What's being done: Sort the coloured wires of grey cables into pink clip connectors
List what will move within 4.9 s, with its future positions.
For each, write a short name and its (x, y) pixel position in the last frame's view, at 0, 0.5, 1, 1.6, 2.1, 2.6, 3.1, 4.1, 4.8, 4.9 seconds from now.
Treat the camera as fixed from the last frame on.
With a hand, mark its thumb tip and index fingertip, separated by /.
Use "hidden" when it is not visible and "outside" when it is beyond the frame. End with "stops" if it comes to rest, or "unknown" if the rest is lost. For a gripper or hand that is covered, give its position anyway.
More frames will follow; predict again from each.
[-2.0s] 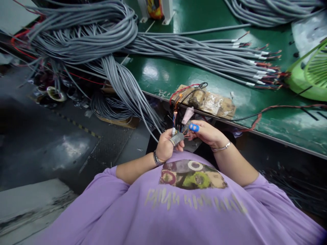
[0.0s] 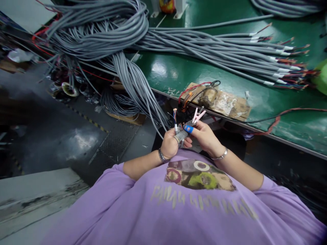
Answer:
right hand: (185, 127)/(189, 128) (188, 127)/(189, 129) (189, 128)/(193, 130) (189, 135)/(194, 134) (191, 132)/(194, 134) (190, 134)/(194, 136) (190, 129)/(193, 130) (209, 106)/(192, 116) (214, 105)/(195, 116) (216, 104)/(194, 116)

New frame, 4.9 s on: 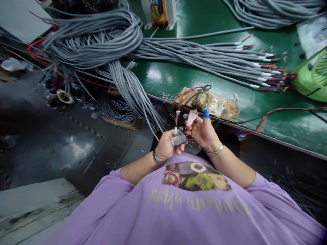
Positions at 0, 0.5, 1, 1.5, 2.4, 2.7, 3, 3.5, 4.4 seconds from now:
grey cable with coloured wire ends: (176, 133) (174, 128) (176, 129) (173, 129) (178, 135) (184, 139) (179, 134) (178, 134) (177, 129)
left hand: (187, 136)/(183, 140) (186, 131)/(182, 135) (188, 132)/(184, 136) (185, 129)/(182, 134) (187, 138)/(184, 142) (195, 144)/(188, 147) (189, 136)/(185, 140) (188, 136)/(185, 141) (188, 131)/(186, 136)
right hand: (207, 107)/(189, 119) (200, 114)/(193, 121) (203, 109)/(189, 117) (198, 111)/(190, 119) (192, 130)/(193, 135) (186, 137)/(188, 138) (194, 132)/(192, 136) (185, 132)/(189, 134) (202, 108)/(188, 119)

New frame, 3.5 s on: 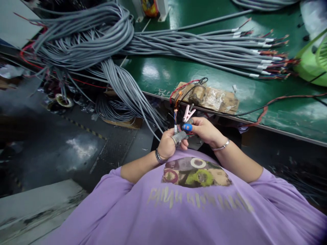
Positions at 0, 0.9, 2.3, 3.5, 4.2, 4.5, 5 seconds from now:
grey cable with coloured wire ends: (176, 130) (174, 125) (173, 126) (169, 129) (175, 128) (170, 130) (172, 127)
left hand: (186, 132)/(184, 137) (185, 127)/(184, 132) (185, 126)/(183, 130) (178, 126)/(178, 131) (184, 126)/(183, 130) (179, 129)/(179, 133) (182, 125)/(180, 129)
right hand: (183, 128)/(187, 130) (199, 102)/(186, 114) (198, 102)/(186, 112) (196, 110)/(190, 119) (199, 102)/(187, 112) (202, 101)/(187, 114) (196, 108)/(192, 118)

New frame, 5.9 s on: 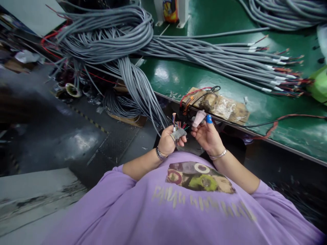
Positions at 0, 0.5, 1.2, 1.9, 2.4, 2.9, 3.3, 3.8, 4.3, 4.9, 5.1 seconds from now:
grey cable with coloured wire ends: (174, 129) (178, 133) (188, 139) (184, 134) (186, 134) (186, 134) (185, 133) (187, 136) (187, 134) (191, 139) (190, 140)
left hand: (184, 129)/(183, 134) (188, 133)/(189, 138) (195, 143)/(187, 143) (190, 133)/(184, 139) (191, 134)/(186, 139) (192, 135)/(188, 142) (191, 133)/(188, 140) (195, 137)/(188, 145) (192, 135)/(187, 142) (194, 139)/(187, 147) (193, 139)/(186, 144)
right hand: (209, 114)/(199, 122) (201, 130)/(201, 130) (192, 138)/(192, 138) (191, 135)/(194, 135) (191, 131)/(192, 132) (189, 131)/(193, 133) (191, 133)/(195, 133) (191, 134)/(190, 131) (192, 134)/(195, 134) (196, 129)/(200, 132) (210, 118)/(206, 126)

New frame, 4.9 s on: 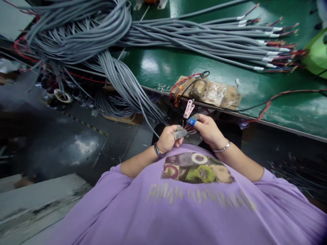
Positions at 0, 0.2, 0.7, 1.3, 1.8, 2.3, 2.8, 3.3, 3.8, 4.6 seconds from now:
left hand: (187, 131)/(181, 139) (186, 131)/(181, 137) (187, 124)/(184, 129) (187, 125)/(183, 130) (188, 126)/(185, 134) (188, 126)/(185, 132) (186, 126)/(184, 132) (187, 128)/(184, 137) (185, 124)/(184, 131) (182, 127)/(181, 132)
right hand: (188, 120)/(193, 122) (201, 107)/(199, 116) (199, 99)/(188, 112) (203, 95)/(185, 110) (194, 102)/(187, 111) (196, 96)/(188, 110) (196, 95)/(188, 107) (204, 96)/(186, 110) (197, 98)/(187, 110) (195, 99)/(187, 108)

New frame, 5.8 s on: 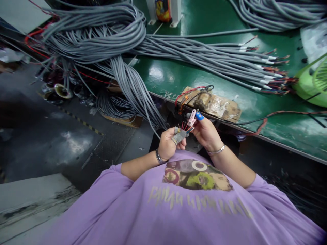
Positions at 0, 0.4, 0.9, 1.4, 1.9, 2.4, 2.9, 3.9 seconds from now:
left hand: (185, 132)/(184, 137) (188, 130)/(185, 136) (185, 133)/(183, 138) (185, 129)/(184, 132) (186, 131)/(184, 134) (186, 131)/(185, 135) (191, 141)/(185, 142) (195, 142)/(189, 146)
right hand: (197, 113)/(192, 118) (201, 108)/(190, 116) (207, 108)/(190, 118) (200, 110)/(190, 117) (197, 109)/(192, 116) (203, 109)/(190, 119) (194, 132)/(191, 133) (189, 133)/(189, 134)

